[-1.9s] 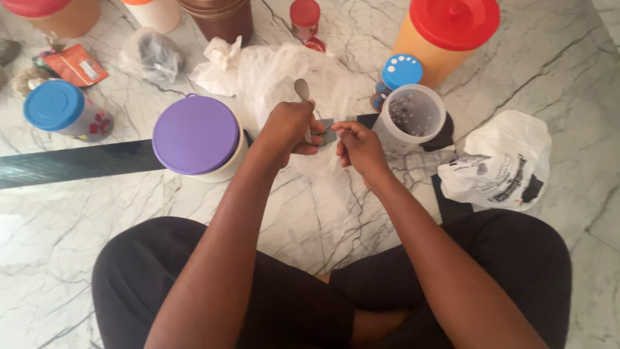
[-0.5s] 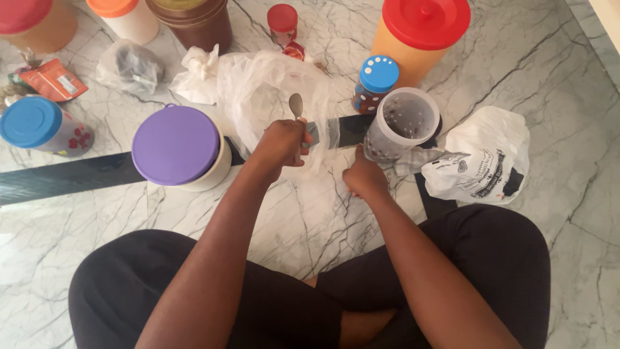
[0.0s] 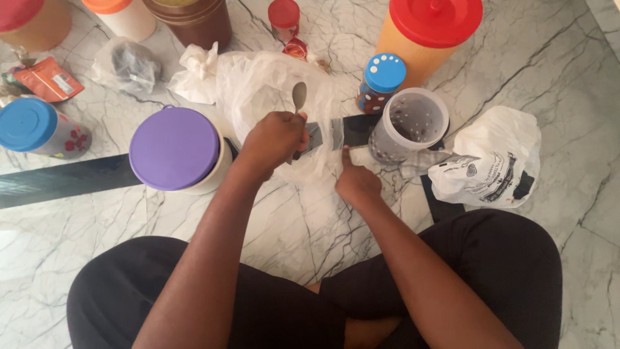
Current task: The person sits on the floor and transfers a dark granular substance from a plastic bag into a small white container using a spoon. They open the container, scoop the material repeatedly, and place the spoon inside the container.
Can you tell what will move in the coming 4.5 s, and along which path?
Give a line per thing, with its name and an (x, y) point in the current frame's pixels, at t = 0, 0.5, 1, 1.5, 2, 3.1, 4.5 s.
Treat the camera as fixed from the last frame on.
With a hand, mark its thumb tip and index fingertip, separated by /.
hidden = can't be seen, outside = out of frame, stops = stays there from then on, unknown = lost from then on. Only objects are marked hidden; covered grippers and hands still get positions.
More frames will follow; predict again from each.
metal spoon: (297, 109) (297, 107) (297, 118) (277, 110) (284, 117) (327, 146) (332, 120)
left hand: (301, 113)/(301, 143) (301, 113)/(302, 141) (300, 124)/(297, 146) (283, 118)/(278, 142) (288, 124)/(283, 149) (327, 154)/(328, 168) (334, 119)/(350, 119)
right hand: (344, 182)/(348, 144) (349, 182)/(365, 148) (346, 174)/(348, 142) (337, 147)/(340, 139) (322, 134)/(322, 132) (345, 143)/(344, 148) (388, 193)/(372, 167)

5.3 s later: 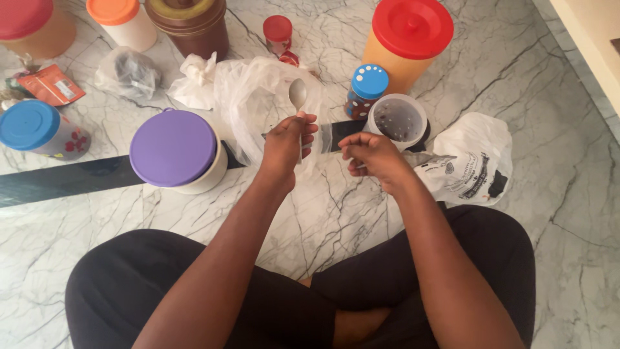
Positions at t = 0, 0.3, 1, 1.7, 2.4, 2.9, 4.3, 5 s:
metal spoon: (298, 116) (298, 117) (322, 125) (362, 109) (387, 136) (371, 144) (382, 127) (381, 120)
translucent white dotted container: (396, 124) (396, 124) (369, 127) (360, 132) (368, 140) (361, 134) (352, 123) (352, 129)
left hand: (301, 115)/(315, 121) (299, 115)/(312, 121) (332, 127)/(339, 127) (347, 135)/(343, 135) (357, 169)/(352, 165) (359, 177)/(356, 173) (347, 159)/(347, 141) (317, 150)/(312, 114)
right hand: (347, 149)/(343, 147) (323, 144)/(327, 142) (364, 143)/(362, 141) (382, 121)/(373, 121) (391, 131)/(390, 125) (378, 149)/(375, 140) (415, 130)/(410, 127) (417, 124)/(412, 120)

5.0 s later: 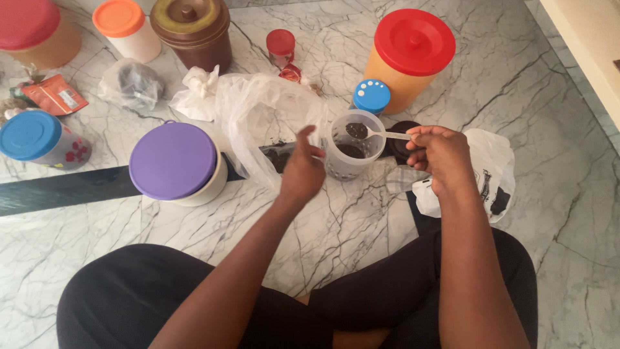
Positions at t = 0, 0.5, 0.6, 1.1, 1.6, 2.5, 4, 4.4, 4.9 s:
metal spoon: (380, 134) (333, 143) (327, 148) (304, 165) (313, 145) (369, 156) (374, 140) (381, 133) (336, 140)
translucent white dotted container: (354, 143) (354, 143) (354, 143) (354, 143) (354, 143) (359, 155) (350, 139) stops
left hand: (315, 163)/(311, 127) (275, 119)/(271, 107) (272, 120)/(271, 107) (271, 117)/(279, 112) (269, 116)/(278, 112) (352, 185)/(354, 183) (332, 168)/(344, 152) (335, 174)/(341, 143) (269, 123)/(268, 111)
right hand: (416, 139)/(410, 135) (366, 145)/(359, 143) (356, 150)/(348, 146) (317, 174)/(313, 161) (337, 151)/(333, 140) (381, 155)/(379, 152) (409, 144)/(404, 143) (414, 140)/(412, 138) (374, 145)/(369, 141)

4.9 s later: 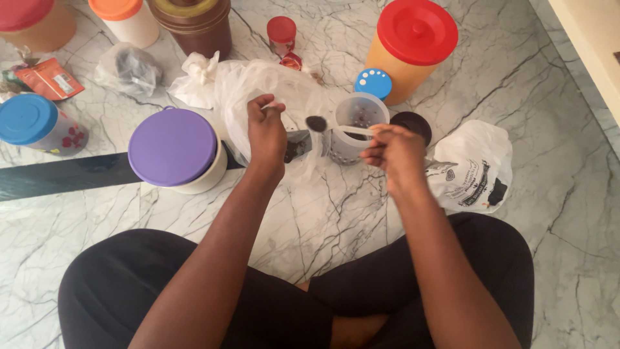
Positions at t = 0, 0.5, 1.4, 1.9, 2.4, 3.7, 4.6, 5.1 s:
metal spoon: (341, 128) (313, 145) (381, 111) (373, 151) (372, 141) (375, 135) (378, 124) (330, 135)
translucent white dotted container: (358, 127) (358, 127) (358, 127) (362, 140) (358, 142) (369, 133) stops
left hand: (273, 109)/(272, 97) (272, 101)/(275, 99) (321, 134)/(321, 116) (342, 163)/(343, 159) (355, 184)/(356, 181) (350, 161)/(354, 155) (319, 147)/(330, 135) (276, 118)/(282, 103)
right hand: (380, 133)/(374, 129) (335, 150)/(327, 143) (416, 114)/(408, 108) (388, 150)/(384, 148) (381, 143)/(379, 136) (407, 140)/(402, 137) (420, 129)/(413, 126) (365, 137)/(357, 134)

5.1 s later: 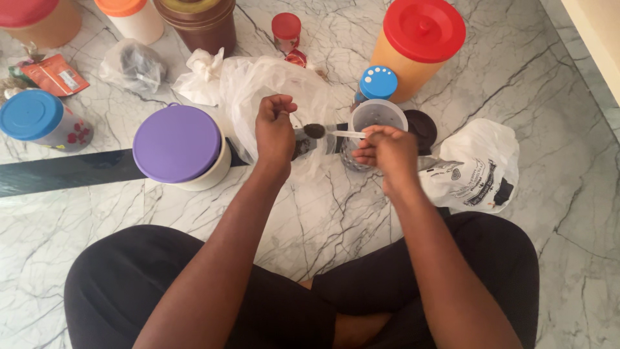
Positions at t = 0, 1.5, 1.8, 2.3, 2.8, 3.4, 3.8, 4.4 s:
metal spoon: (337, 133) (388, 132) (376, 149) (370, 164) (369, 145) (372, 143) (366, 143) (381, 134)
translucent white dotted container: (374, 128) (374, 128) (374, 128) (370, 146) (366, 138) (370, 139) (366, 137) (370, 140)
left hand: (283, 115)/(289, 101) (319, 132)/(327, 121) (336, 139)/(329, 128) (351, 150)/(345, 141) (354, 154)/(344, 135) (357, 155)/(345, 136) (355, 152)/(345, 134) (352, 146)/(340, 135)
right hand: (372, 135)/(364, 132) (405, 127)/(397, 128) (380, 154)/(375, 152) (380, 158)/(374, 157) (381, 143)/(376, 138) (381, 144)/(379, 146) (385, 142)/(375, 140) (420, 131)/(412, 131)

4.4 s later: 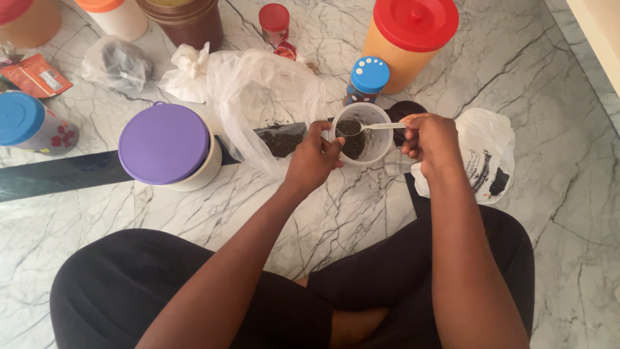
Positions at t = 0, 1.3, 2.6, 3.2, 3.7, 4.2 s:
metal spoon: (373, 126) (369, 116) (298, 132) (369, 107) (372, 125) (377, 132)
left hand: (342, 140)/(330, 129) (289, 106)/(286, 98) (265, 90)/(276, 88) (282, 101)/(287, 96) (313, 142)/(316, 149) (281, 197)/(258, 207)
right hand: (412, 122)/(404, 123) (410, 112)/(405, 112) (313, 149)/(312, 138) (413, 100)/(403, 97) (403, 108)/(392, 109) (401, 119)/(391, 120)

